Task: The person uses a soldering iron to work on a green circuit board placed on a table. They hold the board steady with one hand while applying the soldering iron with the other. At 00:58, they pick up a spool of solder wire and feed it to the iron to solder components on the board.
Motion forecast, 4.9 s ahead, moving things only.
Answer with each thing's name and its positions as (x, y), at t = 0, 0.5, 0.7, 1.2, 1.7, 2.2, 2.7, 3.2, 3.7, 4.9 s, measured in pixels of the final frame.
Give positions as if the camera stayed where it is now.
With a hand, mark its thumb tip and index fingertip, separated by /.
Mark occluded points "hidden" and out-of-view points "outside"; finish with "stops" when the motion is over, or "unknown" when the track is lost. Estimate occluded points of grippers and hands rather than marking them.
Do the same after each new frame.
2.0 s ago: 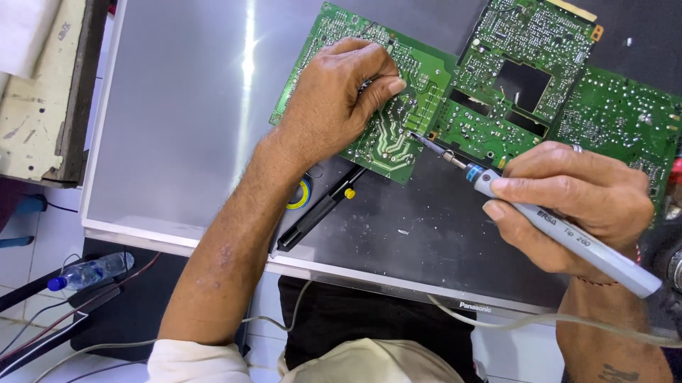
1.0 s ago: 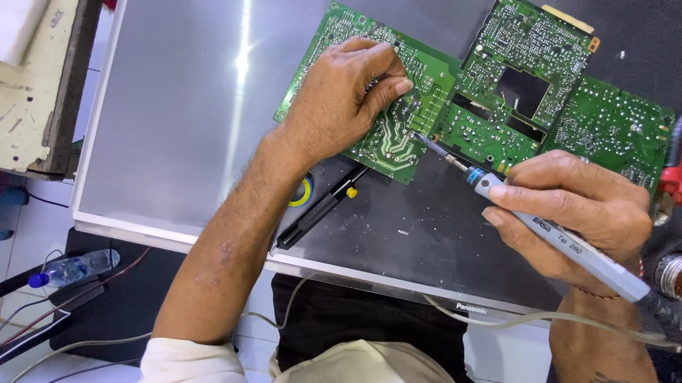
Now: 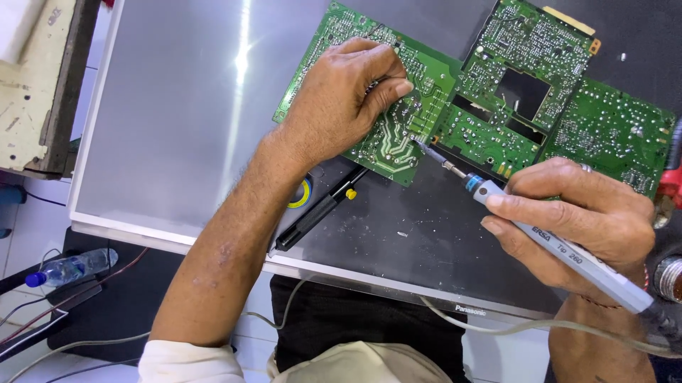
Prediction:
grey-blue soldering iron: (536, 230) (546, 206) (550, 205) (552, 199) (557, 195) stops
right hand: (485, 220)/(494, 200) (500, 194)/(511, 183) (505, 188)/(515, 179) (513, 182)/(521, 173) (520, 174)/(528, 168) (529, 164)/(529, 165) (531, 165)/(533, 168) (534, 164)/(535, 166) (533, 163)/(535, 168) (532, 167)/(534, 173)

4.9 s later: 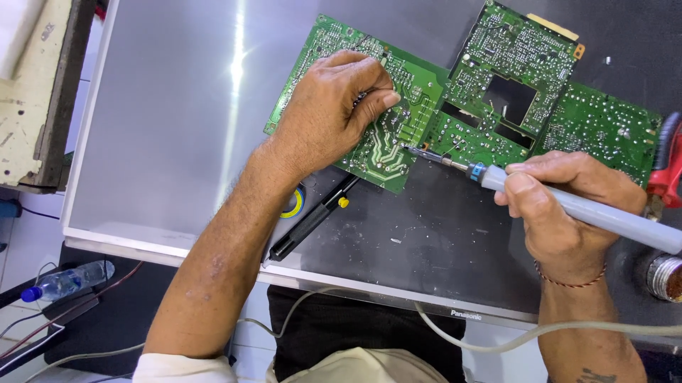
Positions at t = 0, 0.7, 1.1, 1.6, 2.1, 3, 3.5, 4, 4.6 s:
right hand: (519, 172)/(522, 178) (522, 170)/(524, 176) (527, 169)/(526, 175) (522, 167)/(524, 174) (523, 168)/(523, 170) (520, 163)/(514, 167) (521, 168)/(520, 167) (523, 167)/(524, 172) (526, 166)/(532, 174)

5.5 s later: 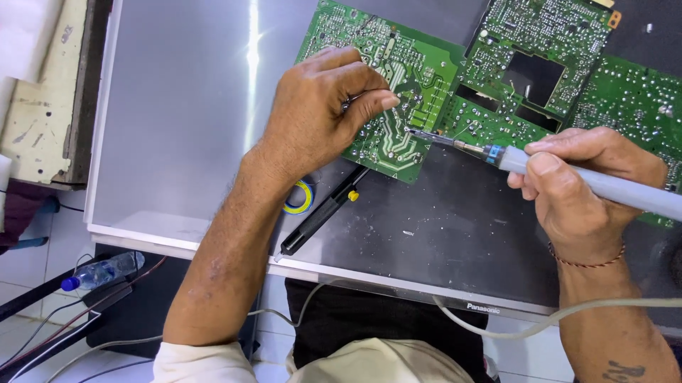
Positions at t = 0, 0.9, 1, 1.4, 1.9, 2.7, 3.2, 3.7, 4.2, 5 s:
grey-blue soldering iron: (564, 177) (564, 173) (561, 174) (562, 176) (553, 184) (548, 197) stops
left hand: (396, 98)/(383, 96) (406, 121)/(394, 111) (407, 123)/(395, 110) stops
right hand: (539, 150)/(538, 148) (543, 150)/(543, 147) (541, 150)/(542, 147) (546, 153)/(544, 147) (534, 161)/(539, 156) (527, 174)/(532, 168) stops

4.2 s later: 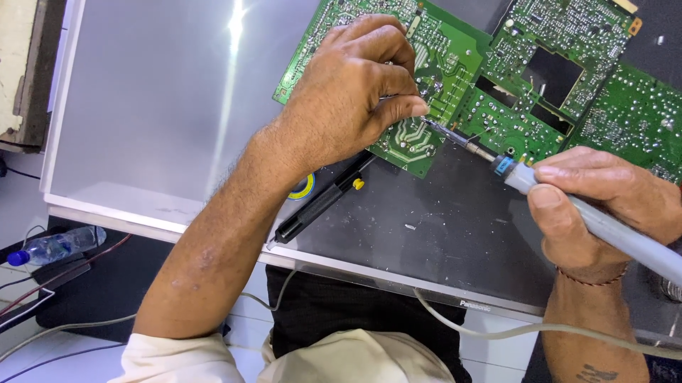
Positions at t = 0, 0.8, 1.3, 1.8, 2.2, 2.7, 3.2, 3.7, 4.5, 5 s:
grey-blue soldering iron: (559, 203) (560, 202) (567, 197) (567, 195) (570, 191) (598, 125) (609, 111) (600, 113) (600, 121) (598, 122)
left hand: (432, 116)/(415, 97) (432, 116)/(416, 98) (434, 110)/(411, 95) (433, 113)/(414, 97) (433, 110)/(412, 97) (430, 107)/(410, 97) stops
right hand: (542, 176)/(550, 172) (543, 175)/(549, 173) (554, 169)/(560, 170) (552, 168)/(555, 169) (557, 163)/(564, 166) (590, 116)/(597, 107) (602, 93)/(607, 85) (594, 104)/(601, 95) (591, 110)/(600, 102) (588, 110)/(596, 104)

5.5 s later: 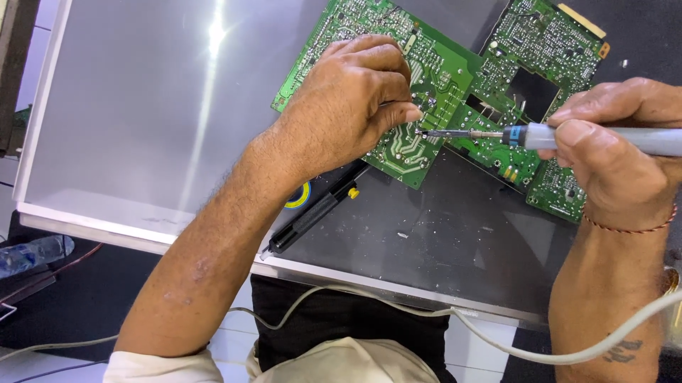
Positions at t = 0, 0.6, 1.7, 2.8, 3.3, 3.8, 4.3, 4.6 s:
grey-blue soldering iron: (578, 138) (579, 136) (578, 135) (579, 141) (662, 152) (626, 299) (636, 321) (625, 318)
left hand: (427, 118)/(404, 108) (427, 118)/(403, 109) (426, 119)/(404, 108) (424, 119)/(403, 108) (428, 108)/(401, 108) (297, 84)/(289, 112) (117, 107)/(161, 118) (170, 110)/(224, 111)
right hand: (568, 125)/(575, 123) (572, 127)/(582, 122) (570, 125)/(576, 119) (569, 128)/(575, 123) (681, 149)/(668, 147) (631, 295)/(627, 284) (644, 326)/(644, 316) (657, 333)/(638, 306)

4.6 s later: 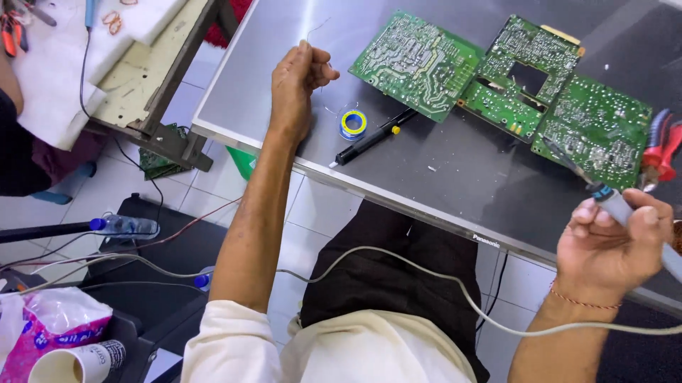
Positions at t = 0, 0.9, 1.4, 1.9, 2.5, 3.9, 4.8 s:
grey-blue soldering iron: (620, 209) (605, 155) (563, 116) (543, 74) (408, 11) (421, 24) outside
blue and yellow solder wire spool: (354, 124) (354, 124) (354, 124) (354, 124) (354, 124) (360, 118) (337, 95)
left hand: (305, 44)/(328, 56) (339, 65)/(346, 56) (344, 60)/(348, 59) (343, 60)/(344, 63) (356, 83)/(366, 73) (356, 117)/(341, 122) (329, 91)/(330, 75)
right hand: (644, 209)/(631, 200) (596, 148)/(607, 132) (543, 104)/(556, 89) (525, 92)/(526, 62) (368, 35)/outside (392, 45)/(408, 6) (484, 33)/outside

